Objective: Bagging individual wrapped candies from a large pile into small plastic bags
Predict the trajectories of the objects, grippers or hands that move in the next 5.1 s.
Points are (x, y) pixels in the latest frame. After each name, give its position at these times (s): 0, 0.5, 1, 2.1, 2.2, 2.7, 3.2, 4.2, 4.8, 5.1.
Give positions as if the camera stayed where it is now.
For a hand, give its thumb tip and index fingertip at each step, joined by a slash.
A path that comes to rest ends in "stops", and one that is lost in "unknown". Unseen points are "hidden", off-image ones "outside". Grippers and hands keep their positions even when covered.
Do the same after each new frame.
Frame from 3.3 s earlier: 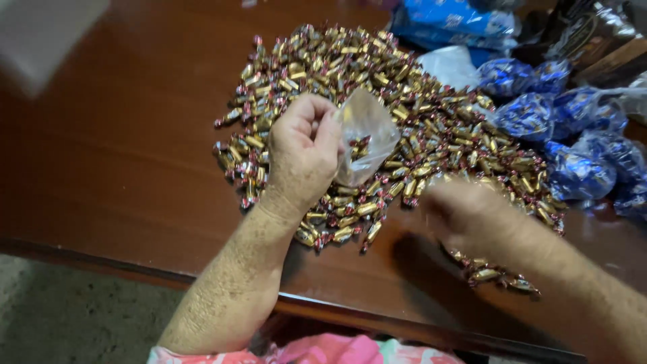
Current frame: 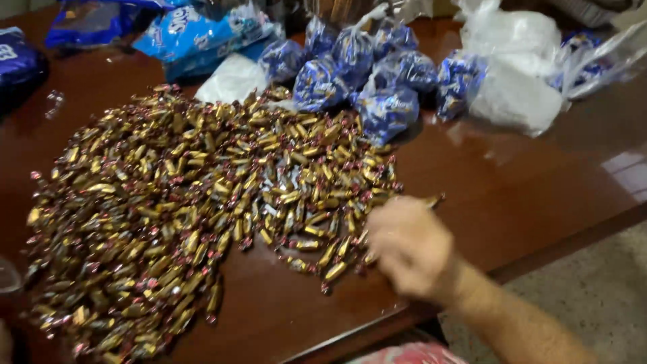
small clear plastic bag: hidden hidden (508, 93) (316, 218) (271, 267) (268, 197) (266, 179) (252, 192) (251, 225) (261, 227)
stack of empty plastic bags: (514, 99) (514, 99) (502, 112) (478, 151) stops
right hand: (386, 243)/(374, 244) (521, 116)/(522, 120) (498, 111)/(487, 110) (325, 246)/(313, 243) (270, 261)/(273, 271) (282, 172)/(283, 177) (310, 140)/(306, 147) (286, 158)/(289, 140) (248, 234)/(254, 239) (239, 257)/(236, 257)

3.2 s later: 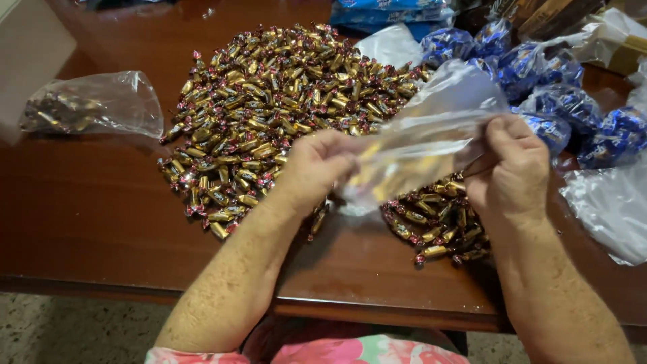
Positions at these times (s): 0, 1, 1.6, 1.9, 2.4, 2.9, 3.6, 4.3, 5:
small clear plastic bag: (425, 142) (418, 145) (412, 173) (424, 178) (394, 189) (392, 176) (345, 183) (366, 174) (361, 155)
left hand: (357, 168)/(367, 151) (369, 165)/(359, 164) (374, 190)/(373, 195) (386, 201)/(393, 192) (380, 189)/(372, 178) (372, 181)/(377, 166) (308, 171)/(293, 150) (420, 206)/(402, 193) (358, 157)/(357, 164)
right hand: (489, 123)/(485, 128) (466, 129)/(478, 114) (424, 177)/(423, 184) (405, 193)/(398, 192) (407, 189)/(401, 198) (414, 174)/(411, 175) (405, 176)/(390, 158) (398, 173)/(393, 180) (399, 178)/(404, 197)

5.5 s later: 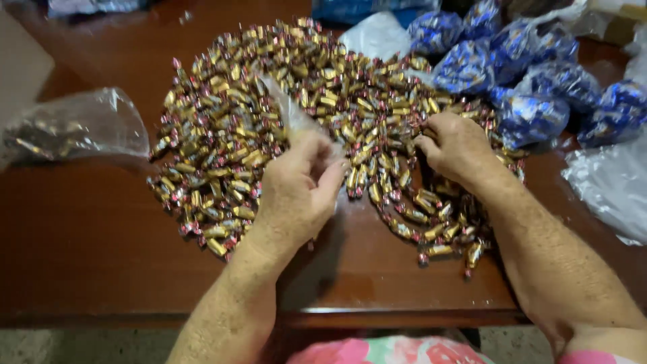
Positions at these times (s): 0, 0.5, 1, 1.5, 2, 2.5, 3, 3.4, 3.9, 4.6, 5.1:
small clear plastic bag: (298, 121) (275, 115) (275, 118) (306, 153) (316, 172) (337, 200) (316, 178) (323, 173) (335, 179) (339, 186) (344, 190)
handful of gold-wrapped candies: hidden (434, 119) (406, 138) (401, 144) (378, 165) (346, 194) hidden hidden hidden hidden hidden
handful of gold-wrapped candies: hidden hidden hidden hidden hidden hidden hidden (392, 135) (396, 121) (389, 132) (432, 107)
left hand: (340, 159)/(333, 160) (314, 144)/(318, 147) (328, 149)/(326, 150) (322, 136)/(324, 137) (340, 144)/(347, 148) (331, 145)/(337, 155) (296, 133)/(303, 144) (305, 136)/(312, 141) (317, 140)/(323, 148) (326, 145)/(330, 154) (329, 145)/(333, 155)
right hand: (421, 136)/(429, 128) (440, 79)/(416, 92) (401, 141)/(403, 132) (403, 152)/(404, 145) (332, 197)/(324, 191) (351, 191)/(357, 189) (360, 187)/(385, 117) (401, 143)/(392, 134) (394, 135)/(392, 124) (385, 130)/(395, 130) (426, 74)/(429, 82)

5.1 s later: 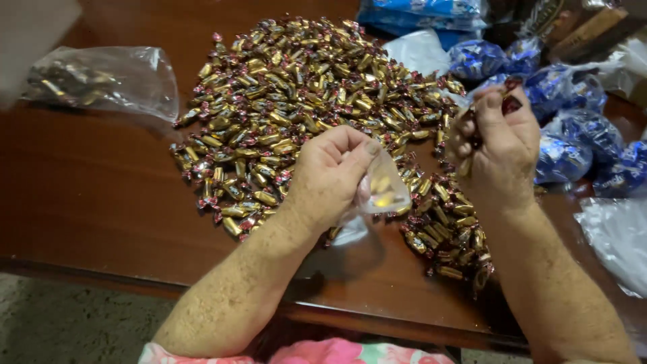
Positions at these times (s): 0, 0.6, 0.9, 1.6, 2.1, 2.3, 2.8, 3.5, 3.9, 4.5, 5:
small clear plastic bag: (380, 189) (337, 187) (338, 185) (363, 161) (370, 165) (371, 166) (376, 168) (380, 173) (348, 197) (364, 167) (370, 163)
handful of gold-wrapped candies: hidden hidden hidden hidden (474, 141) (477, 144) (445, 165) (464, 129) hidden hidden hidden
handful of gold-wrapped candies: hidden hidden hidden hidden hidden hidden hidden hidden hidden (444, 186) (414, 199)
left hand: (373, 142)/(375, 152) (335, 120)/(342, 129) (322, 116)/(332, 122) (345, 117)/(355, 126) (352, 124)/(359, 135) (352, 127)/(358, 140) (362, 130)/(368, 144) (369, 140)/(369, 153) (351, 132)/(348, 149) (347, 122)/(351, 139) (353, 122)/(353, 139)
right hand: (481, 88)/(482, 97) (342, 161)/(333, 146) (342, 152)/(332, 142) (436, 154)/(440, 145) (497, 107)/(465, 120) (478, 138)/(463, 115) (447, 164)/(444, 160) (452, 135)/(452, 127) (360, 177)/(353, 171) (443, 201)/(450, 184) (430, 203)/(420, 193)

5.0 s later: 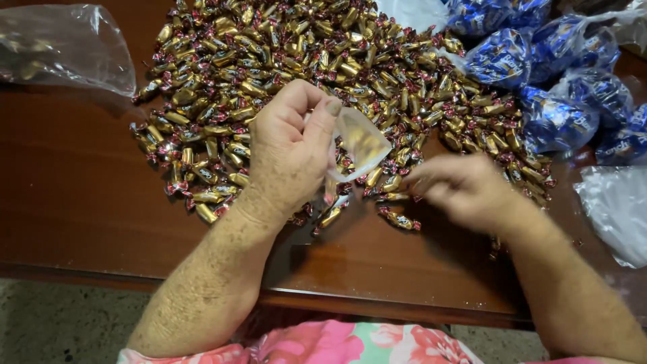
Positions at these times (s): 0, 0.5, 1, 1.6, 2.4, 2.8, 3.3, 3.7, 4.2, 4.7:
small clear plastic bag: (356, 150) (356, 159) (326, 177) (342, 156) (351, 157) (354, 154) (354, 160) (354, 166) (334, 169) (335, 168)
handful of gold-wrapped candies: (406, 183) (454, 137) (346, 147) hidden hidden hidden hidden hidden hidden hidden
left hand: (336, 102)/(336, 121) (343, 113)/(343, 133) (323, 104)/(323, 123) (323, 103)/(319, 126) (331, 104)/(323, 127) (333, 106)/(328, 125) (337, 112)/(332, 130) (339, 116)/(341, 131) (327, 108)/(324, 128) (326, 106)/(321, 125)
right hand: (424, 187)/(413, 177) (446, 154)/(434, 152) (344, 162)/(344, 139) (388, 217)/(383, 182) (407, 186)/(418, 167) (410, 188)/(415, 181) (386, 195)/(366, 176) (412, 173)/(401, 157) (352, 177)/(358, 119) (340, 153)/(347, 119)

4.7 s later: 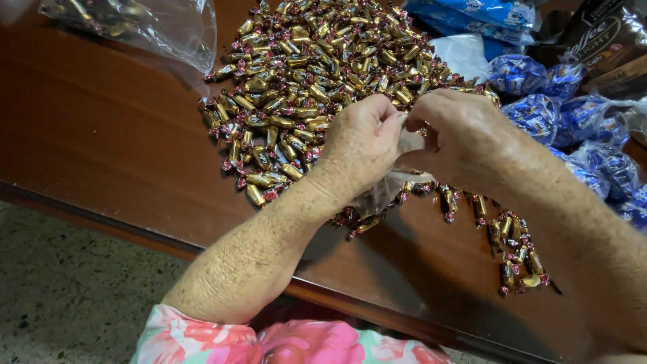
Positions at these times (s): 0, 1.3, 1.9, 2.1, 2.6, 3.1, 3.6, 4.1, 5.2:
small clear plastic bag: (394, 174) (440, 175) (443, 173) (443, 176) (450, 178) (430, 191) (435, 168) (445, 168) (446, 171)
left hand: (402, 117)/(392, 133) (428, 123)/(428, 134) (433, 125)/(426, 138) (433, 126)/(426, 139) (442, 141)/(438, 143) (434, 133)/(428, 145) (423, 119)/(419, 134) (431, 123)/(424, 137) (438, 130)/(431, 141)
right hand: (401, 161)/(416, 133) (498, 145)/(486, 147) (463, 203)/(451, 190) (473, 188)/(471, 183) (481, 170)/(473, 163) (455, 183)/(456, 170) (464, 205)/(467, 193) (451, 164)/(440, 150) (448, 173)/(441, 154)

